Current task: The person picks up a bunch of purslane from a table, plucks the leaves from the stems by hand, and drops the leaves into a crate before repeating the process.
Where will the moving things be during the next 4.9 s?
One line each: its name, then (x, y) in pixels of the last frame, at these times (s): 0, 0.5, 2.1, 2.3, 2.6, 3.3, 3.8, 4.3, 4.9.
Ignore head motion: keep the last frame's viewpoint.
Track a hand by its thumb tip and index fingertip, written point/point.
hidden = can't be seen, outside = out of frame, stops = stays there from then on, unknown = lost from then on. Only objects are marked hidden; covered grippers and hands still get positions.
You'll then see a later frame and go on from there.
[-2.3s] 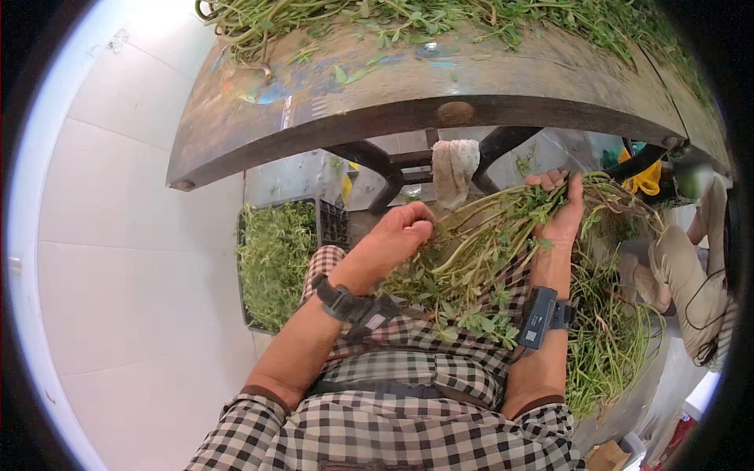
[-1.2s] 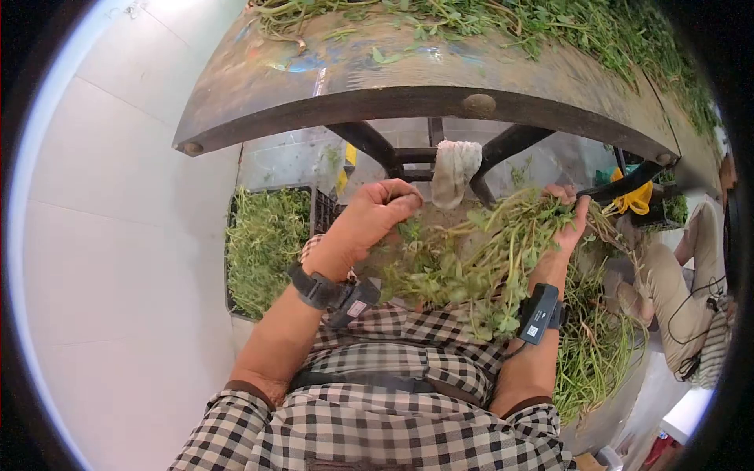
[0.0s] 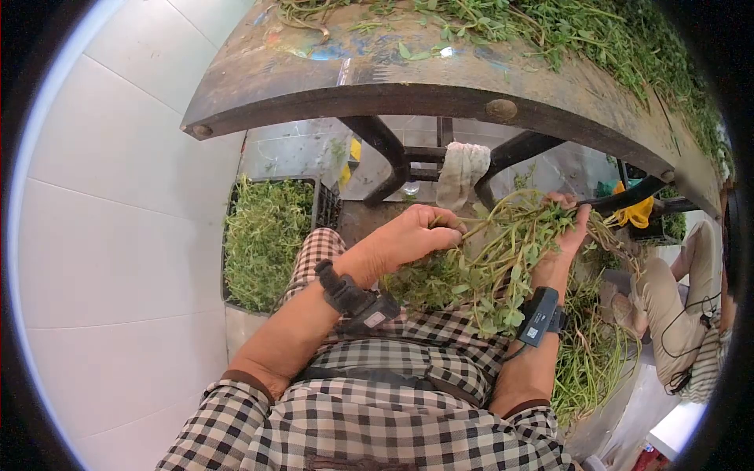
bunch of long purslane stems: (521, 230) (522, 231) (512, 237) (525, 246) (526, 242) (526, 239) (523, 239) (520, 237) (527, 215)
handful of purslane leaves: hidden hidden (418, 236) (365, 219) (386, 225) (415, 273) (410, 272) (410, 245) (380, 225)
left hand: (457, 238)/(459, 237) (462, 240)/(471, 239) (415, 200)/(415, 205) (357, 225)/(363, 210) (393, 189)/(396, 195) (451, 246)/(450, 246) (447, 242)/(449, 246) (417, 208)/(417, 211) (373, 236)/(379, 193)
right hand: (586, 201)/(573, 205) (586, 201)/(573, 204) (581, 190)/(564, 189) (601, 206)/(589, 201) (597, 208)/(584, 203) (592, 208)/(578, 212) (594, 207)/(576, 208) (585, 199)/(570, 197) (591, 210)/(574, 206)

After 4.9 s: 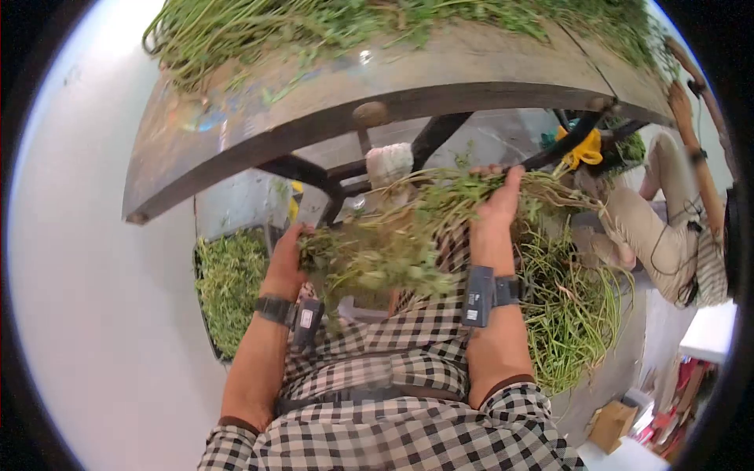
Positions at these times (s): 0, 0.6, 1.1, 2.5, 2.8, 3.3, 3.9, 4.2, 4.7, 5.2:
bunch of long purslane stems: (454, 198) (458, 191) (453, 190) (437, 199) (441, 196) (437, 193) (438, 195) (446, 195) (431, 196) (421, 196)
handful of purslane leaves: (318, 253) (345, 282) (379, 268) (357, 277) (372, 281) (376, 272) (372, 274) (343, 266) (346, 268) (357, 265)
left hand: (315, 265)/(308, 224) (353, 235)/(364, 243) (381, 232)/(384, 234) (357, 241)/(368, 241) (383, 240)/(386, 239) (381, 244)/(372, 236) (366, 239)/(366, 231) (333, 235)/(336, 229) (358, 220)/(363, 211) (359, 213)/(365, 213)
right hand: (523, 168)/(503, 171) (514, 168)/(502, 171) (503, 169)/(488, 173) (500, 157)/(486, 160) (499, 156)/(487, 162) (485, 154)/(472, 159) (488, 155)/(473, 161) (497, 157)/(484, 162) (473, 151)/(460, 159) (460, 151)/(445, 161)

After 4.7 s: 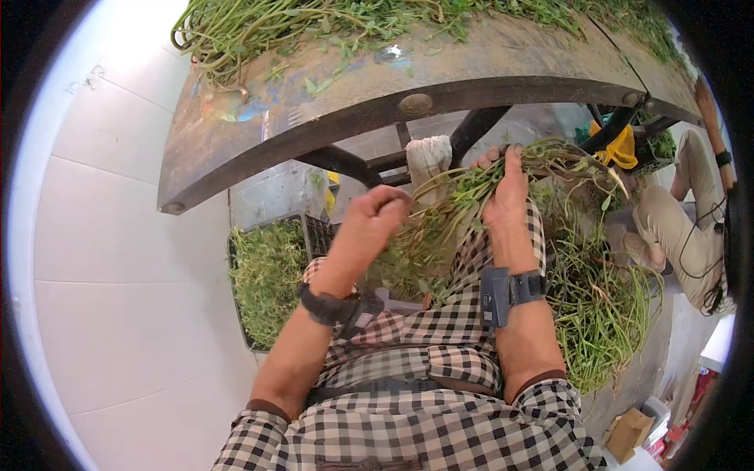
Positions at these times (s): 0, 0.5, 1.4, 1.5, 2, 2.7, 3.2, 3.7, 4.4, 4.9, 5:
handful of purslane leaves: (389, 259) (399, 256) (395, 272) (394, 269) (373, 268) (407, 274) (387, 288) (381, 257) (364, 272) (395, 273) (399, 274)
left hand: (402, 211)/(406, 202) (402, 204)/(408, 204) (392, 243)/(389, 234) (393, 236)/(390, 231) (368, 225)/(376, 227) (407, 242)/(403, 233) (392, 255)/(396, 260) (366, 223)/(373, 222) (365, 234)/(367, 231) (409, 236)/(411, 223) (410, 237)/(411, 226)
right hand: (514, 145)/(502, 153) (501, 145)/(487, 154) (531, 153)/(513, 160) (531, 153)/(513, 160) (536, 154)/(516, 155) (529, 153)/(515, 158) (529, 151)/(515, 157) (521, 151)/(507, 158) (534, 153)/(512, 153) (529, 150)/(511, 159) (529, 149)/(510, 158)

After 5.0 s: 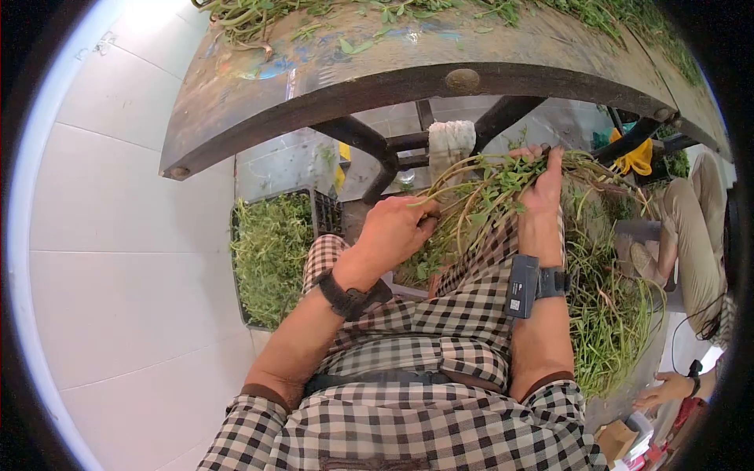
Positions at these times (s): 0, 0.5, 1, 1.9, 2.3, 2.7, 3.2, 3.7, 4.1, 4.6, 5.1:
handful of purslane leaves: (417, 259) (416, 263) (390, 247) (423, 264) (424, 263) (360, 236) (379, 272) (406, 280) (395, 301) (345, 276) (370, 299)
left hand: (432, 222)/(434, 210) (422, 227)/(422, 214) (382, 201)/(391, 197) (430, 232)/(428, 219) (424, 225)/(424, 217) (344, 192)/(354, 192) (391, 236)/(393, 236) (428, 254)/(430, 245) (415, 273)/(423, 271) (358, 234)/(363, 244) (391, 263)/(390, 256)

